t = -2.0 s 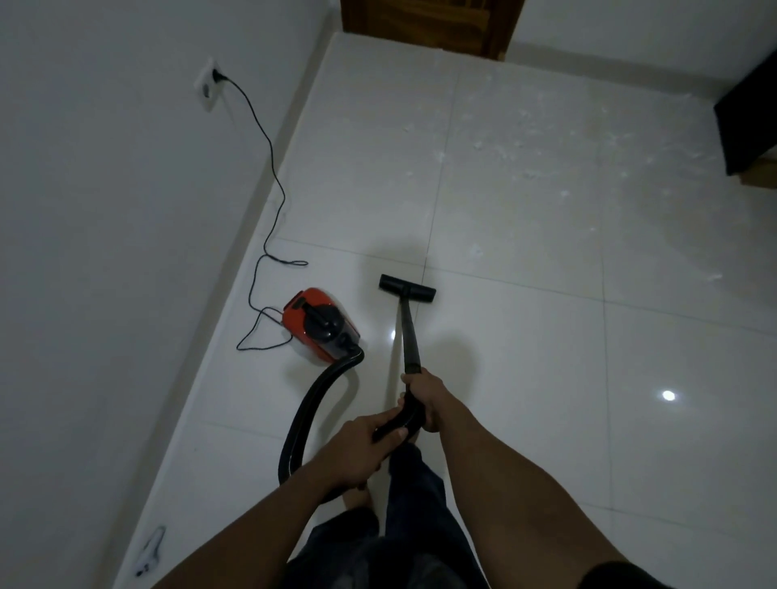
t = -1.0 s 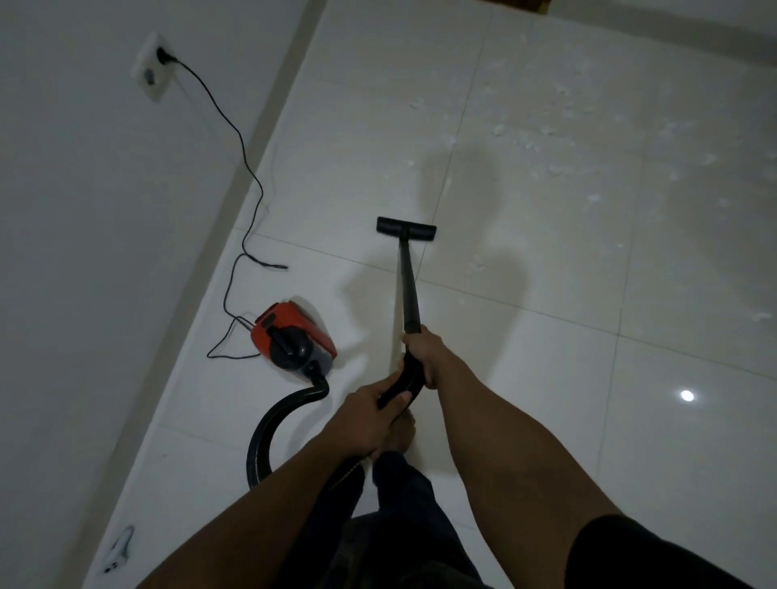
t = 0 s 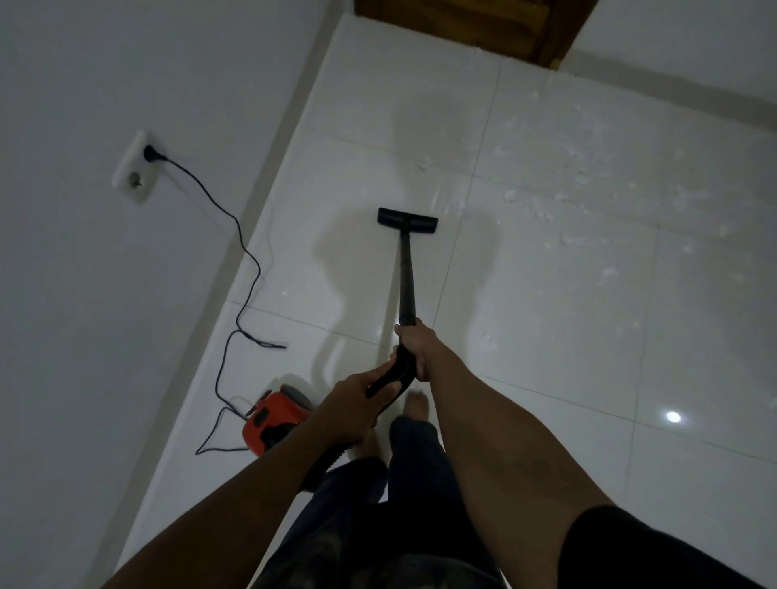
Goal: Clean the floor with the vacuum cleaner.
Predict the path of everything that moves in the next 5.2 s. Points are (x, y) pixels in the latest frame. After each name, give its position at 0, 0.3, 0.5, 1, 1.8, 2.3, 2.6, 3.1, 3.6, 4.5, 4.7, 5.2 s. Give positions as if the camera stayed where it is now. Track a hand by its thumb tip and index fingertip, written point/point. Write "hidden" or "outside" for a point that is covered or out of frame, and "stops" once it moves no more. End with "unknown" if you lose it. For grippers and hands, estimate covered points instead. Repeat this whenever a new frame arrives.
red canister vacuum cleaner with black wand: (407, 289) (417, 210) (433, 164) (447, 75) outside outside outside outside (466, 60) (485, 351) (475, 452) outside
left hand: (396, 381)/(398, 358) (407, 285)/(405, 264) (421, 225)/(415, 210) (425, 117)/(422, 113) (453, 18)/(448, 17) outside outside (443, 26)/(433, 28) (433, 131)/(429, 123) (465, 495)/(463, 453) outside outside
right hand: (396, 329)/(399, 326) (406, 255)/(410, 254) (418, 209)/(422, 211) (428, 125)/(437, 131) (453, 36)/(458, 44) (470, 9)/(478, 17) (466, 8)/(476, 15) (447, 28)/(457, 28) (438, 120)/(452, 120) (450, 394)/(460, 372) (439, 480)/(447, 453) outside

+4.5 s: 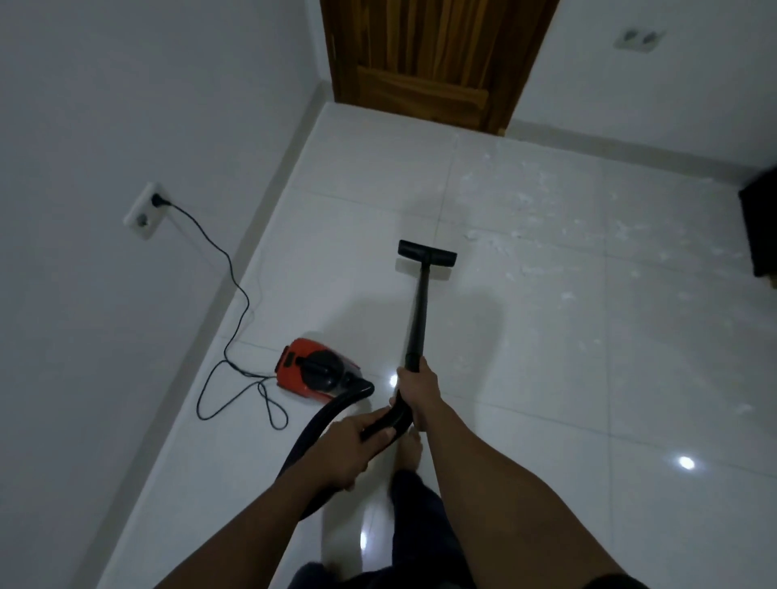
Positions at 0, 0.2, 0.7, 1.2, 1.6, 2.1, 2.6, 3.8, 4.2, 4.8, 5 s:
red canister vacuum cleaner with black wand: (419, 323) (412, 404) outside outside (485, 521) (496, 444) (463, 346) (443, 147) (446, 108) (464, 66) (464, 62)
left hand: (395, 425)/(397, 397) (372, 538)/(377, 512) outside outside outside (513, 569)/(501, 530) (471, 433)/(465, 415) (441, 175)/(439, 173) (440, 125)/(438, 124) (460, 85)/(455, 84) (460, 80)/(454, 79)
right hand: (399, 370)/(410, 356) (390, 446)/(401, 428) outside outside (467, 564)/(468, 541) (479, 484)/(479, 469) (455, 385)/(456, 375) (434, 184)/(437, 188) (437, 143)/(438, 149) (454, 101)/(456, 107) (454, 95)/(457, 102)

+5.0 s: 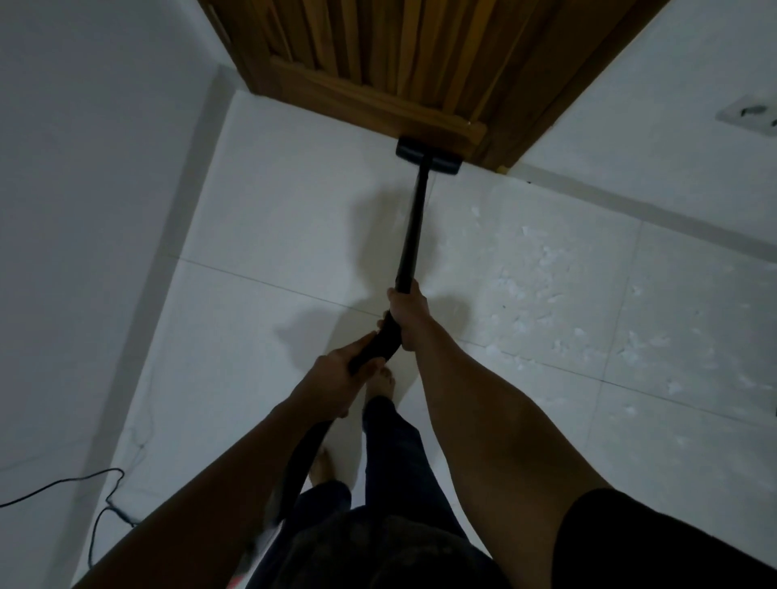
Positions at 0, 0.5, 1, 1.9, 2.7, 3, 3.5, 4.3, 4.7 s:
red canister vacuum cleaner with black wand: (410, 243) (390, 303) (339, 537) outside outside outside outside outside (442, 537)
left hand: (380, 356)/(377, 324) (344, 442)/(341, 401) outside outside outside outside outside outside outside
right hand: (390, 292)/(400, 281) (362, 349)/(380, 331) (317, 555)/(333, 521) outside outside outside outside outside (418, 562)/(431, 529)

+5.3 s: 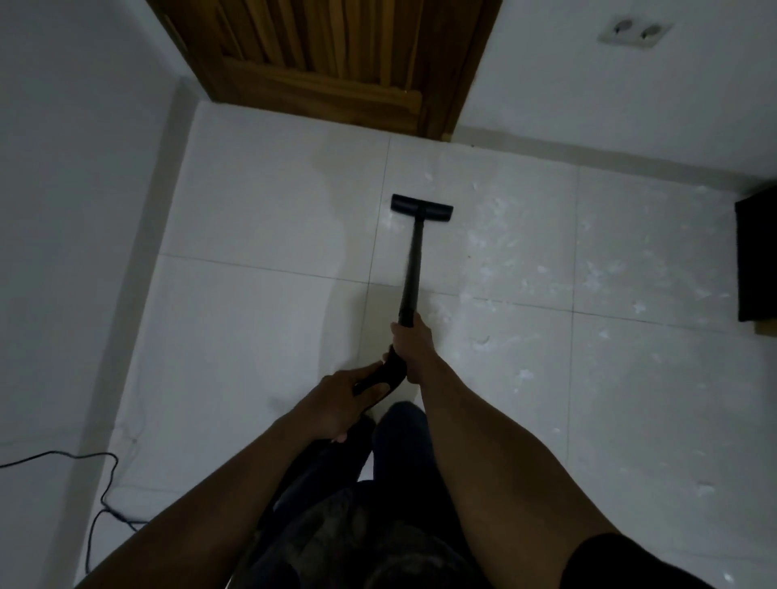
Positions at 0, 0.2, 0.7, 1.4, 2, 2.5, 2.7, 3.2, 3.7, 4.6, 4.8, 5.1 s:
red canister vacuum cleaner with black wand: (412, 279) (406, 257) (398, 238) (414, 166) (406, 148) (407, 208) (401, 276) (389, 514) outside outside outside outside
left hand: (391, 381)/(387, 353) (380, 353)/(384, 331) (376, 338)/(379, 311) (405, 255)/(401, 237) (397, 232)/(389, 212) (387, 331)/(377, 292) (375, 418)/(369, 373) outside outside outside outside outside
right hand: (392, 326)/(402, 316) (390, 309)/(397, 297) (382, 296)/(389, 285) (403, 223)/(410, 214) (389, 205)/(397, 198) (383, 272)/(398, 254) (375, 337)/(391, 314) (363, 548)/(380, 509) outside outside outside outside

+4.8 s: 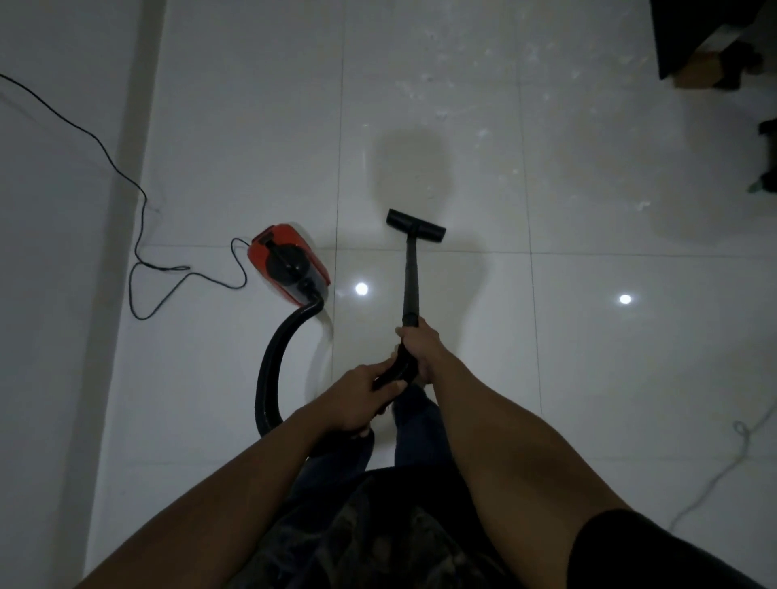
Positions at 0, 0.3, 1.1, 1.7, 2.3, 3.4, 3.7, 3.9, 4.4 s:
red canister vacuum cleaner with black wand: (410, 291) (436, 247) (450, 127) (427, 37) outside outside outside outside outside
left hand: (403, 378)/(407, 350) (445, 327)/(442, 309) (463, 181)/(453, 183) (434, 75)/(431, 80) outside outside outside outside outside
right hand: (398, 331)/(404, 323) (424, 296)/(427, 288) (441, 178)/(446, 174) (419, 91)/(426, 91) (434, 15)/(442, 20) outside outside outside outside

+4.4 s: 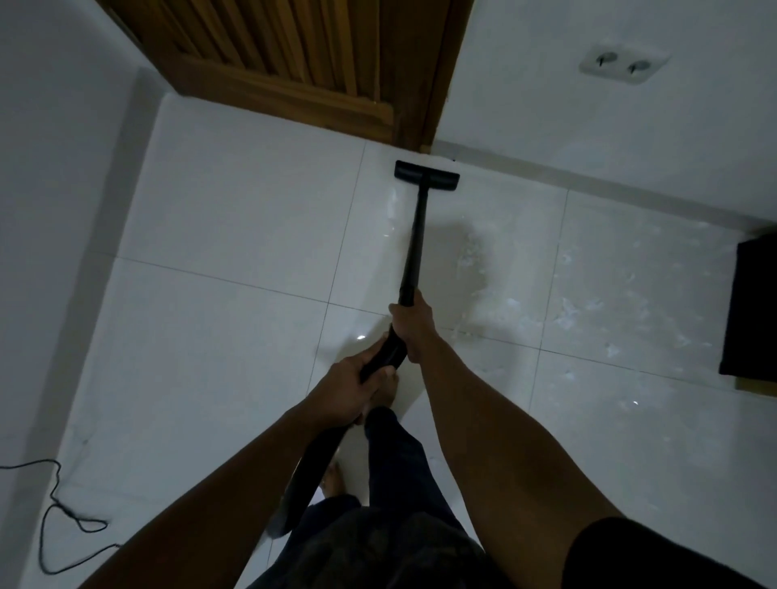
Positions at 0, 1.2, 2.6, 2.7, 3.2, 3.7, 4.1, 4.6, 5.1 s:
red canister vacuum cleaner with black wand: (413, 257) outside outside outside outside outside outside outside (498, 468)
left hand: (392, 362)/(392, 327) outside outside outside outside outside outside outside outside/(459, 574)
right hand: (394, 309)/(409, 289) outside outside outside outside outside outside outside/(482, 572) (469, 510)/(482, 477)

